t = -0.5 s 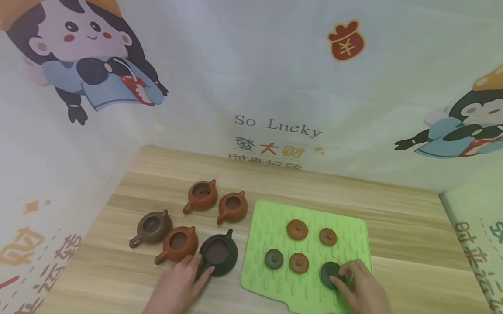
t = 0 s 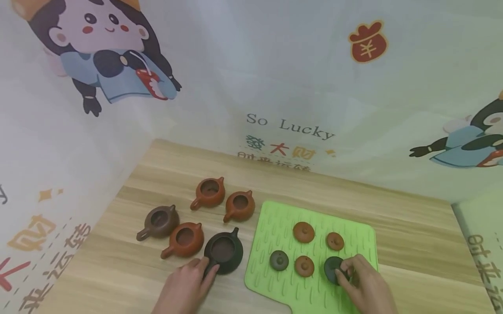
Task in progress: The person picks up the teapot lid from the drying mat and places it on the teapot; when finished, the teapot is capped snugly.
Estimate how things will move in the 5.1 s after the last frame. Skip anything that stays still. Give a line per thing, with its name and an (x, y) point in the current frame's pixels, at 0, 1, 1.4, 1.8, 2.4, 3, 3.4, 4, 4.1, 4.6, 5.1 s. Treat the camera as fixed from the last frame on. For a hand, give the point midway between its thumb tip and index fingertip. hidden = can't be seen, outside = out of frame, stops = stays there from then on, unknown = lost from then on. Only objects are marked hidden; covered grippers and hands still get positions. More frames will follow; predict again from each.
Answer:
black teapot lid: (336, 270) (288, 240) (275, 239) (270, 238) (254, 241) (240, 241) (234, 241) (231, 241) (230, 241) (225, 243) (223, 247)
right hand: (326, 264) (281, 236) (270, 234) (265, 232) (252, 234) (240, 233) (234, 234) (231, 234) (231, 234) (226, 235) (223, 237)

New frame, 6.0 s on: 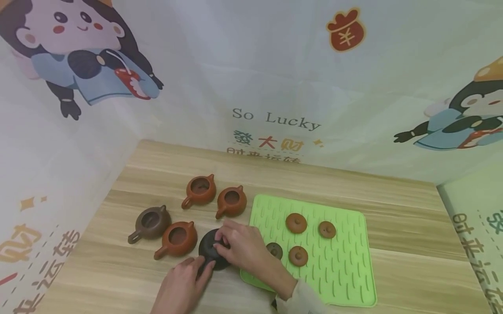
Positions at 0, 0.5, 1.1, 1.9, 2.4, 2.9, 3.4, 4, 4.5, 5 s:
red-brown clay teapot lid: (298, 256) (298, 256) (298, 257) (298, 257) (297, 257) (297, 259) (298, 259) (296, 257) (291, 254) (281, 252)
left hand: (208, 258) (209, 255) (175, 241) (169, 246) stops
right hand: (215, 237) (216, 236) (283, 243) (287, 250) (286, 250) (287, 251) (288, 251) (285, 249) (281, 246) (270, 244)

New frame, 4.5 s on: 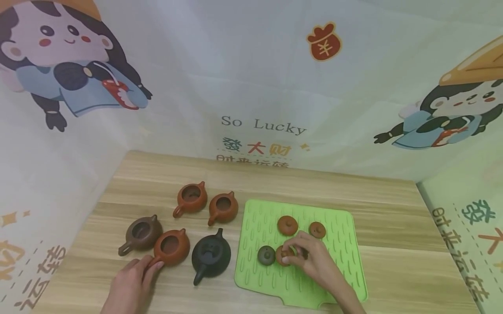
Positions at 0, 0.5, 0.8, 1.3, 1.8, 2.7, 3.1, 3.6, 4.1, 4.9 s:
red-brown clay teapot lid: (284, 255) (274, 254) (269, 253) (258, 252) (244, 250) (221, 252) (214, 250) (201, 249) (191, 244) (171, 244)
right hand: (274, 249) (263, 247) (260, 247) (250, 245) (237, 244) (215, 245) (209, 242) (197, 242) (188, 236) (170, 232)

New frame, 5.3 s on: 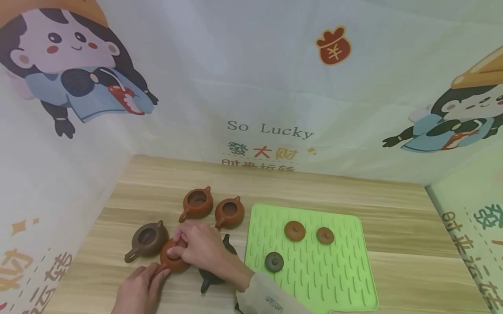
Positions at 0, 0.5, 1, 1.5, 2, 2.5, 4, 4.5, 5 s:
dark brown teapot lid: (274, 262) (274, 262) (274, 262) (274, 262) (274, 262) (274, 262) (247, 248) (231, 245) (208, 241)
left hand: (166, 262) (167, 263) (168, 262) (168, 262) (119, 239) (139, 243) (139, 248) stops
right hand: (173, 241) (171, 241) (174, 241) (176, 238) (265, 230) (268, 252) (240, 244) (226, 240) (204, 238)

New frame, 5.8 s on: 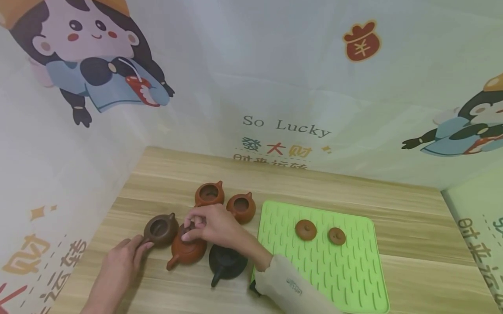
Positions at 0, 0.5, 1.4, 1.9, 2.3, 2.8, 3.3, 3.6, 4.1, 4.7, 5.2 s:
dark brown teapot lid: (186, 231) (172, 227) (157, 228) stops
left hand: (151, 238) (150, 239) (150, 240) (150, 239) (150, 238) (152, 238) (148, 225) (180, 210) (223, 214) (228, 215) (228, 215)
right hand: (184, 228) (171, 221) (155, 220) (156, 223) (157, 222) (200, 201) (311, 213) (324, 229) stops

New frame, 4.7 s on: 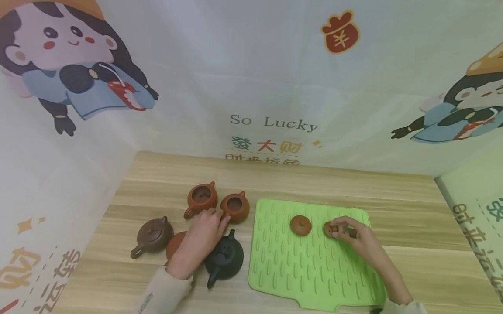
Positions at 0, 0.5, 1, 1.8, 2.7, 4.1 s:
small red-brown clay teapot lid: (330, 229) (330, 229) (325, 225) (285, 218) (245, 208) (233, 206)
right hand: (319, 225) (319, 224) (313, 220) (275, 215) (234, 207) (227, 200)

